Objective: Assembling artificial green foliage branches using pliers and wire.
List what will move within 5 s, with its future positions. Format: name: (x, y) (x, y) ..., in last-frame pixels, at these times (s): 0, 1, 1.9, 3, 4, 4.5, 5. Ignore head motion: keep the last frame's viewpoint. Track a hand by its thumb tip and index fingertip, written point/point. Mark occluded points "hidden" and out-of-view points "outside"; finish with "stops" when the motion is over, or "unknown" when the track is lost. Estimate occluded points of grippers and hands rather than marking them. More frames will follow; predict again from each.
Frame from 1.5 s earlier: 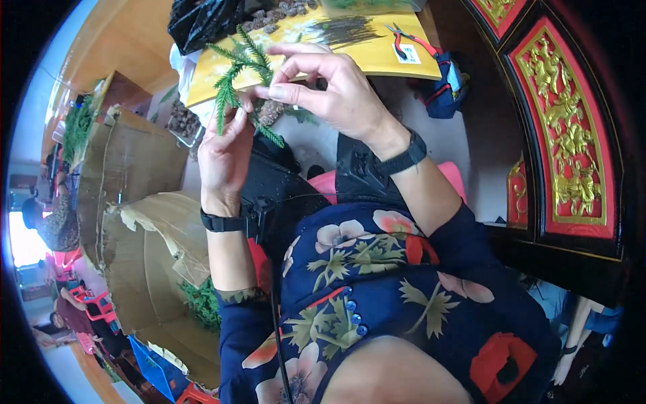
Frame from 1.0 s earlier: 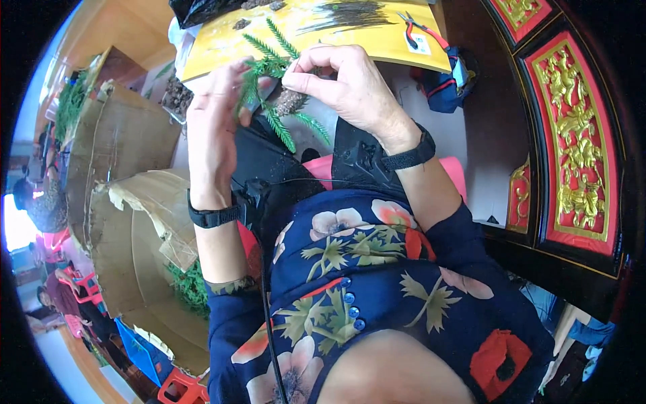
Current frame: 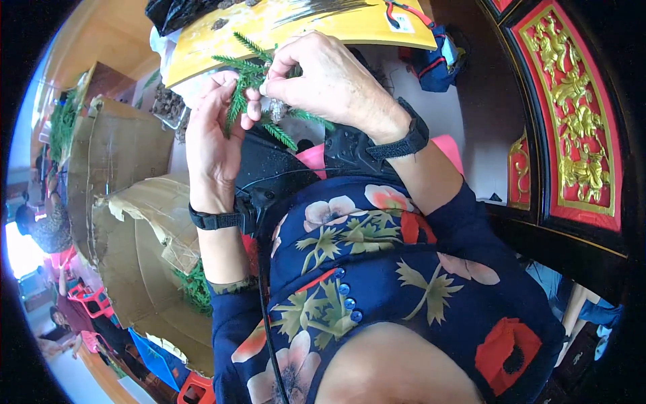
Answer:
green artificial pine sprig with pinecone: (259, 83) (265, 91) (242, 80) (260, 96) (280, 102) (286, 125) (285, 101)
left hand: (225, 83)/(236, 75) (247, 83)/(255, 78) (216, 83)/(223, 72) (237, 85)/(241, 74) (257, 90)/(265, 89) (260, 98)/(265, 98) (272, 93)/(271, 92)
right hand: (276, 86)/(284, 84) (276, 83)/(286, 70) (261, 89)/(252, 67) (251, 71)/(255, 51) (265, 77)/(270, 78) (267, 83)/(265, 78) (277, 76)/(281, 76)

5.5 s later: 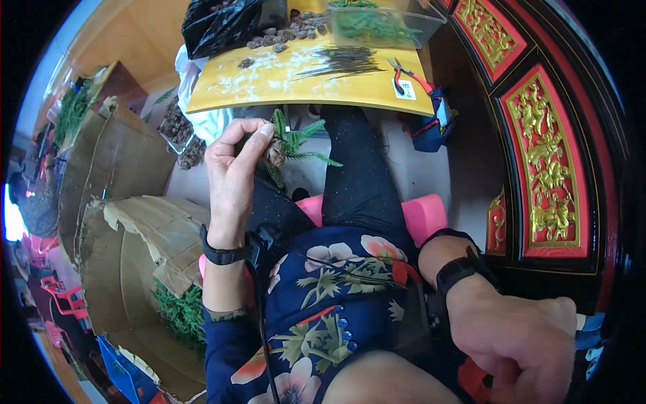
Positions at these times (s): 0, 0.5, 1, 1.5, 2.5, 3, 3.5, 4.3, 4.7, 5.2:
green artificial pine sprig with pinecone: (287, 147) (277, 140) (270, 145) (283, 141) (282, 186) (273, 193) (265, 140) (270, 181) (268, 182) (264, 142)
red-and-black needle-nose pliers: (403, 74) (403, 74) (403, 74) (400, 69) (303, 114) (293, 119) (298, 108) (290, 108) (290, 111) (297, 108)
left hand: (267, 131)/(272, 129) (255, 127)/(260, 125) (241, 128)/(245, 125) (264, 123)/(271, 126) (247, 151)/(260, 148) (252, 145)/(262, 148) (237, 125)/(241, 119) (229, 143)/(239, 153) (230, 145)/(240, 151) (235, 124)/(237, 113)
right hand: outside (518, 399)/(530, 402) (425, 58)/(414, 64) (391, 81)/(414, 73) (325, 120)/(296, 100) (308, 126)/(290, 106) (305, 121)/(304, 100) (304, 117)/(298, 97) (305, 118)/(297, 100) (308, 122)/(303, 99)

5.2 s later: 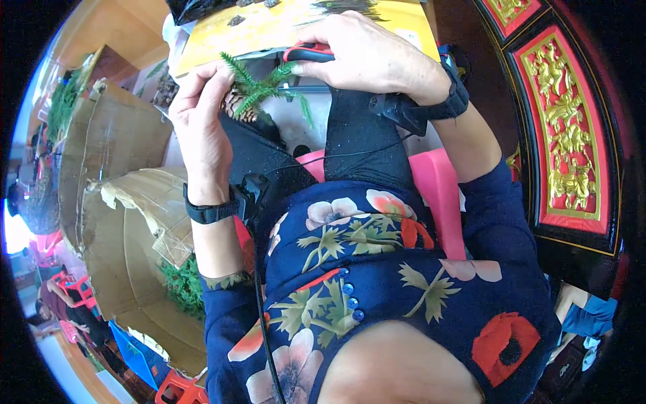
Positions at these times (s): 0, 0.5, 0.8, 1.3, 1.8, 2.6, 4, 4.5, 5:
green artificial pine sprig with pinecone: (254, 93) (256, 127) (260, 142) (266, 100) (253, 90) (258, 91) (256, 96) (256, 97) (255, 102)
red-and-black needle-nose pliers: (290, 53) (281, 50) (276, 56) (295, 45) (287, 50) (285, 59) (281, 60) (281, 59) (274, 53)
left hand: (220, 77)/(223, 66) (207, 96)/(229, 87) (211, 102)/(238, 99) (246, 86)/(246, 73) (243, 78)/(237, 65) (246, 77)/(244, 62) (237, 75)/(239, 62) (238, 73)/(238, 59) (233, 75)/(241, 66)
right hand: (302, 67)/(296, 45) (306, 59)/(296, 40) (305, 52)/(292, 37) (314, 56)/(318, 42) (285, 66)/(291, 48) (293, 78)/(296, 56) (287, 79)/(299, 68) (287, 78)/(294, 65) (290, 55)/(300, 38)

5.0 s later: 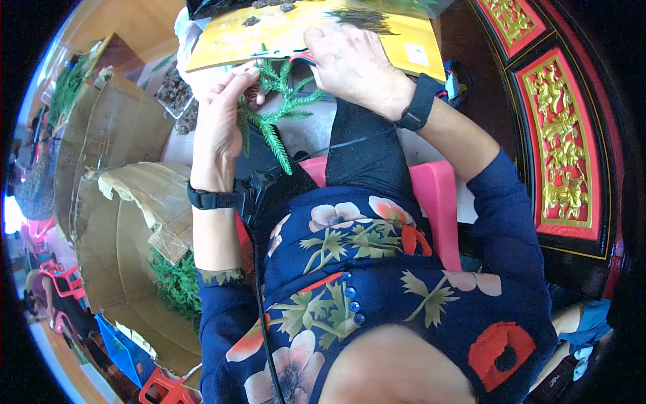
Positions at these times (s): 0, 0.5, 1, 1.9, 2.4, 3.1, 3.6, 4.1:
green artificial pine sprig with pinecone: (271, 101) (263, 94) (269, 90) (270, 92) (271, 94) (268, 93) (265, 93) (270, 83)
red-and-black needle-nose pliers: (293, 56) (283, 46) (292, 53) stops
left hand: (252, 72)/(260, 64) (245, 69)/(250, 60) (253, 69)/(253, 54) (254, 70)/(256, 56) (255, 70)/(256, 57) (252, 69)/(252, 56) (253, 69)/(250, 55) (251, 68)/(248, 51)
right hand: (309, 59)/(319, 44) (303, 44)/(314, 27) (308, 73)/(303, 61) (307, 84)/(308, 84) (308, 78)/(297, 65) (307, 67)/(309, 48) (298, 83)/(301, 69) (300, 75)/(305, 63)

